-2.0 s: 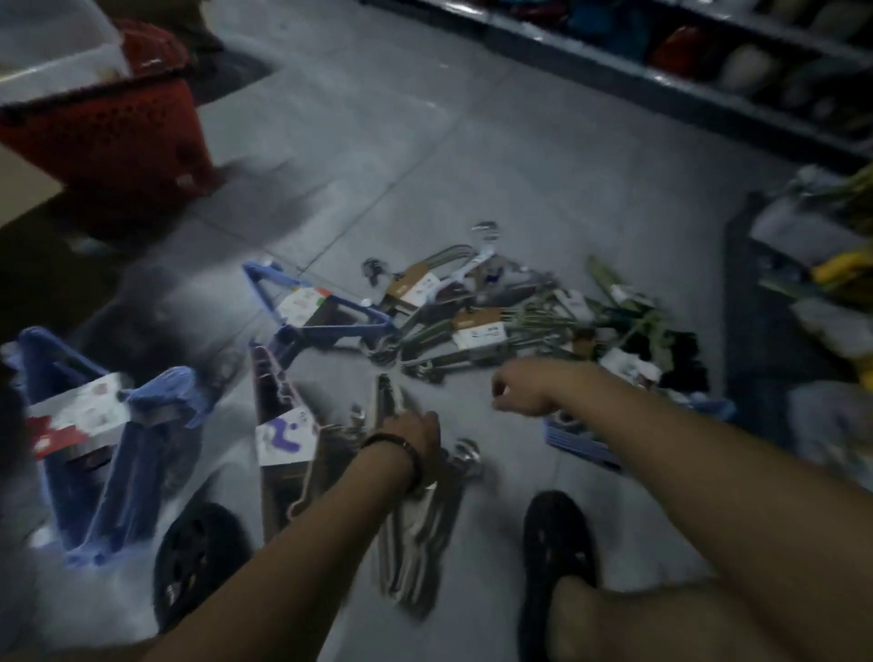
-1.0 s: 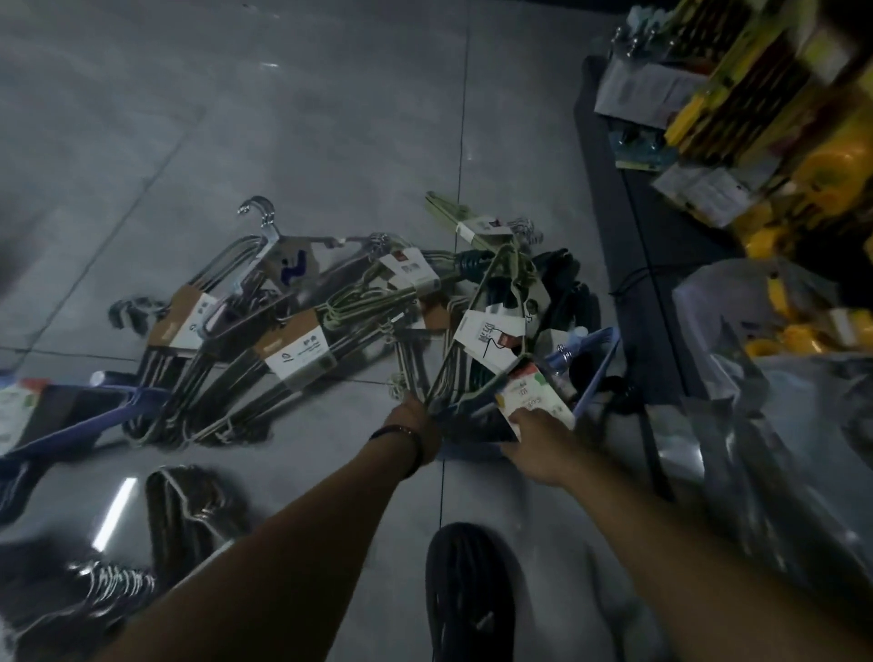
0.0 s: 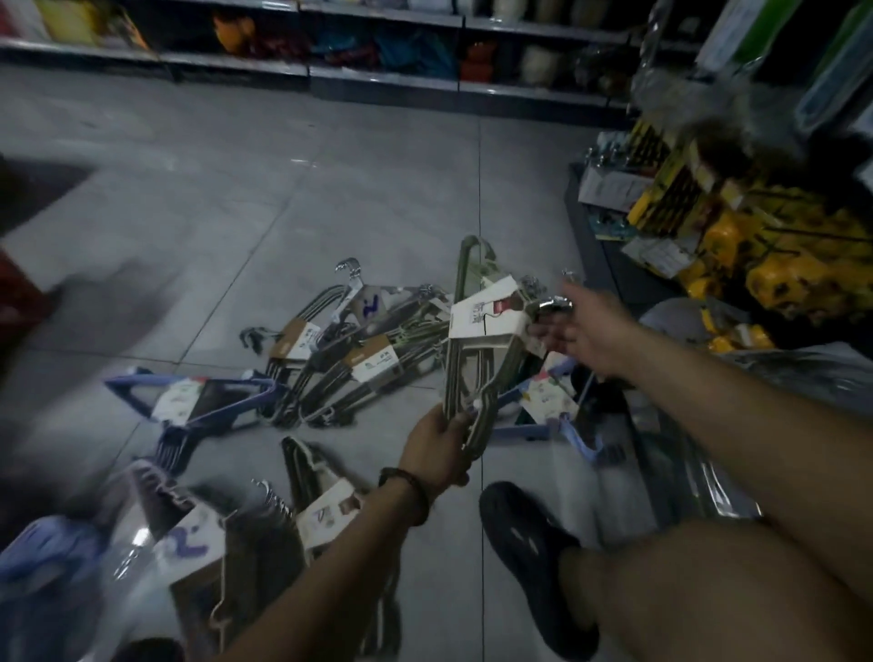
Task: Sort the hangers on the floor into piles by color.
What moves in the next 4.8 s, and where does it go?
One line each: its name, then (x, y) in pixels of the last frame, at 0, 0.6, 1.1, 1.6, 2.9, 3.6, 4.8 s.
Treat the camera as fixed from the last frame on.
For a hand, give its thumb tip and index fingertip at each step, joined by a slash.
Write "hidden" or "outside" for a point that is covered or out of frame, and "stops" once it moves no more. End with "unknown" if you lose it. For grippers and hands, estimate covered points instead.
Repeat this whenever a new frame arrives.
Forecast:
green hanger bundle with white label: (484, 334) (455, 483) (442, 521) stops
green hanger bundle with white label: (426, 317) (426, 317) (426, 317) (426, 317) (464, 272) (422, 359) (420, 472)
left hand: (464, 412)/(472, 419) (443, 557)/(431, 529) (435, 586)/(430, 565) (409, 485)/(410, 469) (401, 417)/(398, 428) (402, 396)/(371, 371) (386, 483)/(403, 483)
right hand: (558, 282)/(542, 300) (521, 446)/(507, 462) (494, 509)/(481, 517) (473, 432)/(470, 438) (444, 262)/(456, 271) (464, 338)/(470, 356) (455, 350)/(483, 319)

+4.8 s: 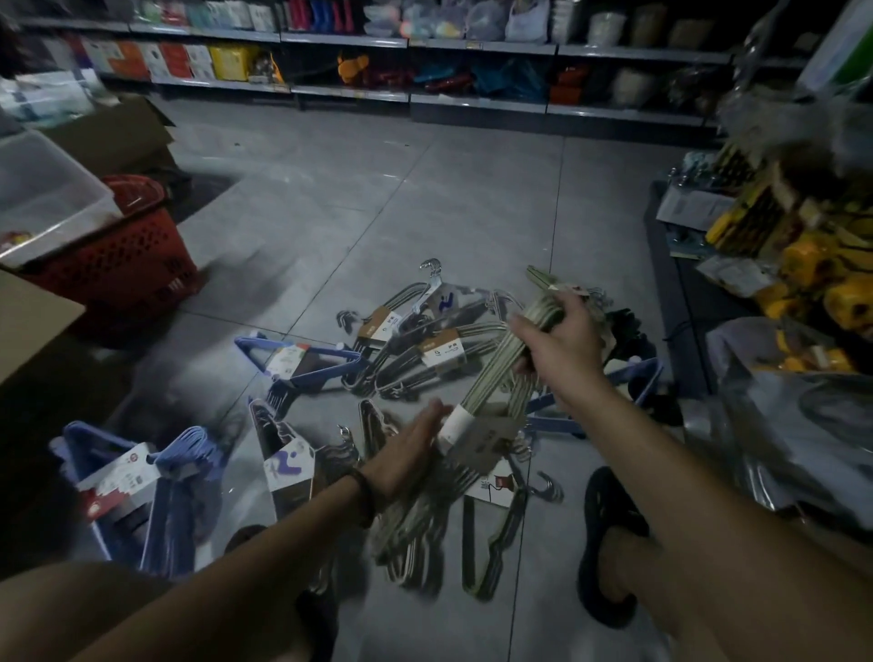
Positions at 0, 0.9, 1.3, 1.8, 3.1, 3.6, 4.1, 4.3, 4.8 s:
green hanger bundle with white label: (475, 416) (486, 442) (493, 512) (489, 511) (483, 497) stops
green hanger bundle with white label: (552, 284) (552, 284) (552, 284) (552, 284) (577, 281) (566, 246) (491, 295) (452, 340) (466, 353)
left hand: (450, 403)/(461, 417) (466, 393)/(471, 410) (486, 475)/(478, 457) (517, 465)/(504, 432) (559, 386)/(549, 391) (547, 347)/(548, 361) (481, 312)/(499, 330) (465, 384)/(467, 375) (438, 435)/(448, 396)
right hand: (512, 315)/(537, 294) (545, 407)/(545, 413) (551, 471)/(546, 477) (553, 443)/(550, 438) (605, 279)/(613, 280) (577, 269)/(580, 272) (500, 378)/(514, 383) (469, 452)/(474, 440) (614, 328)/(543, 365)

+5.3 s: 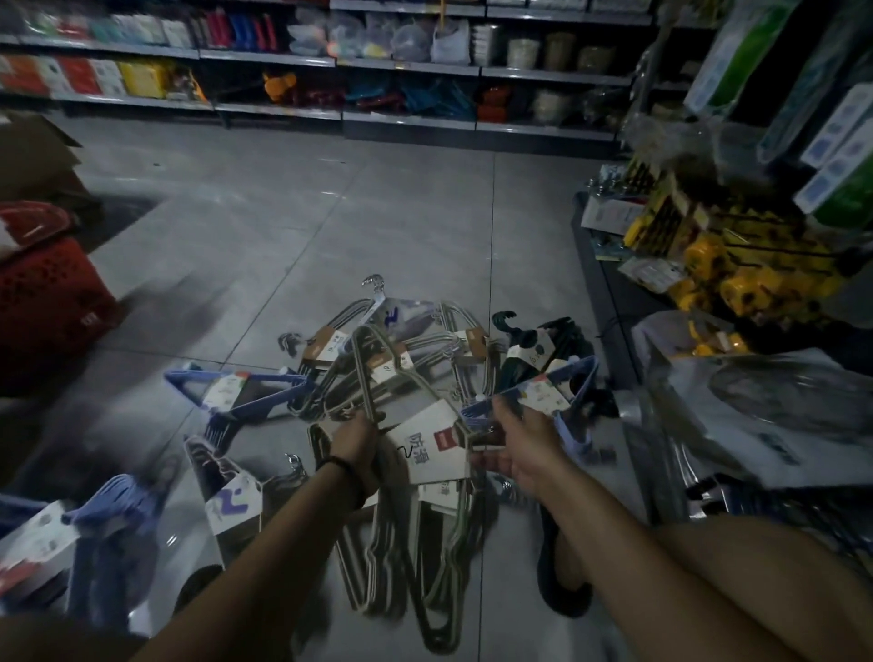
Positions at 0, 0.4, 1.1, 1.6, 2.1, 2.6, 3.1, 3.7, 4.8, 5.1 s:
green hanger bundle with white label: (423, 457) (444, 466) (448, 497) (450, 474) stops
pink and pale blue hanger bundle: (389, 318) (389, 318) (389, 318) (389, 318) (389, 318) (374, 326) (356, 296) (243, 349) (160, 357) (133, 402)
left hand: (369, 408)/(386, 420) (434, 467)/(436, 460) (450, 500)/(441, 479) (327, 428)/(328, 425) (302, 379)/(301, 380) (307, 370)/(309, 364) (309, 330)/(312, 339) (152, 354)/(233, 388) (119, 403)/(90, 368) (76, 404)/(74, 371)
right hand: (492, 400)/(481, 414) (504, 429)/(494, 445) (500, 478)/(511, 474) (408, 395)/(408, 403) (343, 352)/(344, 348) (329, 343)/(329, 354) (345, 235)/(349, 256) (277, 283)/(248, 316) (227, 261)/(217, 323) (199, 347)/(207, 348)

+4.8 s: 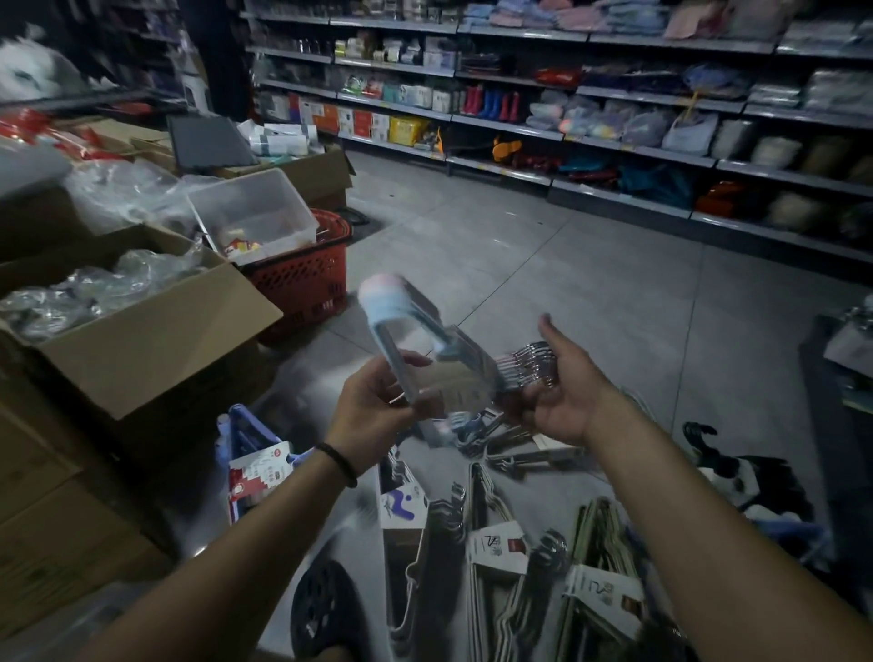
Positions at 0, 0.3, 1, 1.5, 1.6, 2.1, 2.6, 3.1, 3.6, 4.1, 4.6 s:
pink and pale blue hanger bundle: (436, 371) (406, 399) (412, 468) (403, 502) (404, 503) (405, 492) stops
left hand: (437, 407)/(424, 372) (404, 395)/(400, 366) (394, 500)/(397, 480) (406, 543)/(384, 518) (406, 552)/(384, 522) (534, 504)/(525, 492) (570, 585)/(573, 567) (509, 483)/(507, 482) outside outside outside
right hand: (539, 317)/(505, 363) (487, 379)/(481, 379) (464, 444)/(461, 441) (454, 489)/(458, 479) (454, 493)/(458, 490) (601, 528)/(596, 525) (665, 593)/(654, 583) (579, 544)/(571, 546) outside outside outside

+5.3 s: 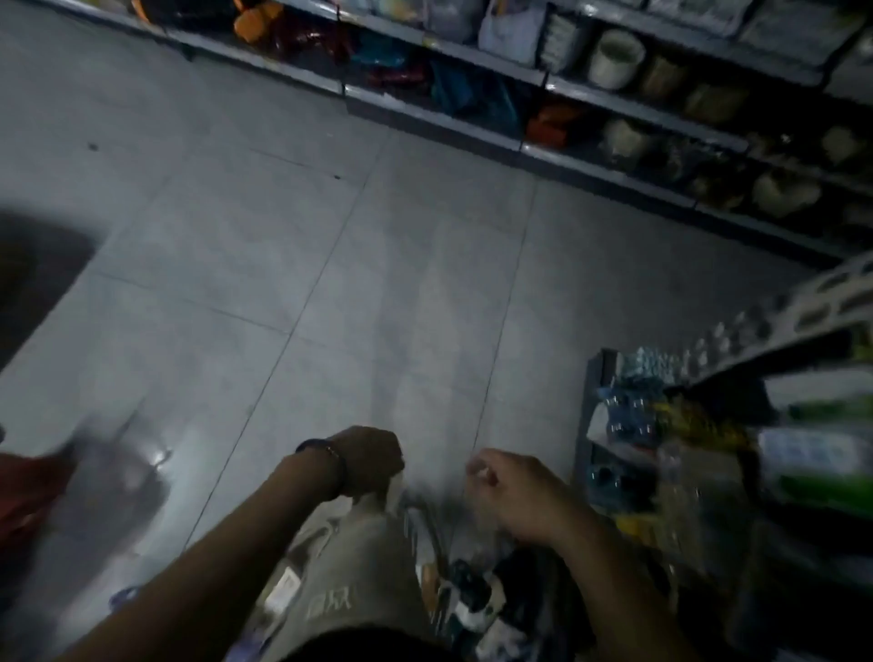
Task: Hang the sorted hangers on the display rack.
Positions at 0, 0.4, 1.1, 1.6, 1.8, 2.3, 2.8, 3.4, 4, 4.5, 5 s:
blue hanger bundle with colorful label: (174, 637) (174, 637) (174, 637) (174, 637) (174, 637) (174, 637) (178, 635) (164, 614) (141, 577) stops
grey hanger bundle with brown label: (280, 583) (280, 583) (280, 583) (280, 583) (280, 583) (280, 583) (280, 583) (272, 588) (251, 584) (237, 582) (230, 587)
left hand: (399, 458)/(397, 453) (386, 258)/(389, 266) (275, 462)/(293, 466) outside/(160, 661) outside (242, 582)/(239, 598) (263, 562)/(245, 597) (252, 564)/(254, 577) (232, 574)/(227, 590) (222, 582)/(222, 600) (222, 608)/(219, 619)
right hand: (466, 474)/(466, 471) (488, 297)/(492, 312) (265, 336)/(280, 338) (65, 582)/(84, 569) (48, 630)/(59, 619) (170, 623)/(149, 652) (191, 608)/outside (184, 597)/(156, 631) (168, 590)/(156, 604) (198, 609)/(202, 603) (175, 626)/(180, 615)

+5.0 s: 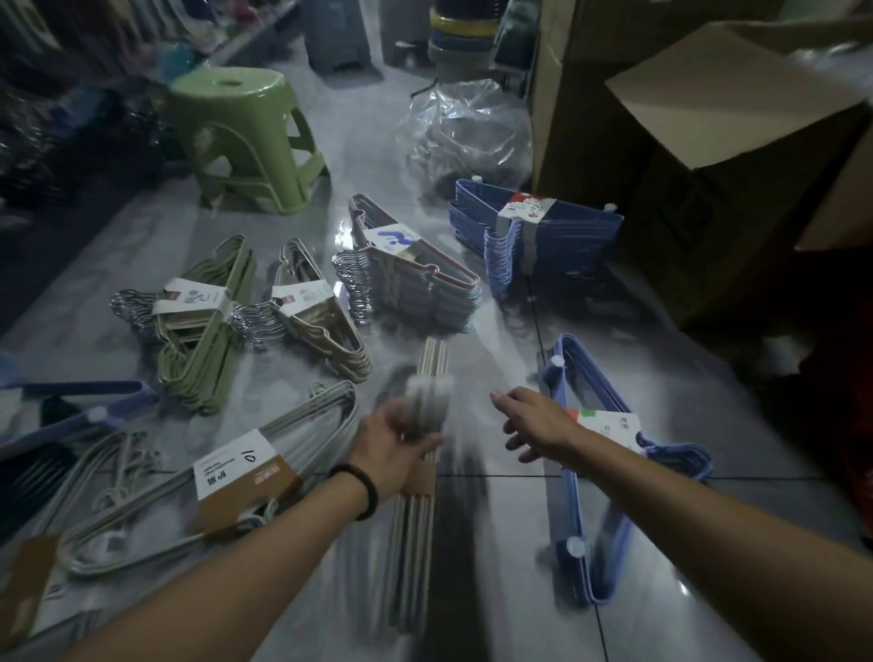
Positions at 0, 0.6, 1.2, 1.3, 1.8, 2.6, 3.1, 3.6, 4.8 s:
grey hanger bundle with brown label: (420, 471) (457, 453) (436, 487) (433, 489) (438, 513) (438, 513) hidden hidden hidden
grey hanger bundle with brown label: (244, 480) (244, 480) (248, 473) (248, 475) (240, 446) (423, 397) (454, 466) (436, 476) (407, 476)
grey hanger bundle with brown label: (41, 584) (41, 584) (41, 584) (41, 584) (41, 584) (41, 584) (41, 584) (41, 584) (171, 500)
left hand: (431, 434)/(427, 418) (372, 462)/(363, 452) (220, 568)/(198, 492) (217, 545)/(184, 495) (215, 475)/(210, 471) (373, 418)/(388, 462) (351, 462)/(355, 484) (298, 477)/(288, 496) (196, 518)/(80, 553)
right hand: (493, 390)/(500, 410) (480, 424)/(472, 453) (465, 455)/(484, 466) (453, 454)/(472, 461) (416, 451)/(421, 472) (432, 397)/(427, 412) (470, 444)/(473, 472) (442, 457)/(459, 459) (222, 488)/(247, 493)

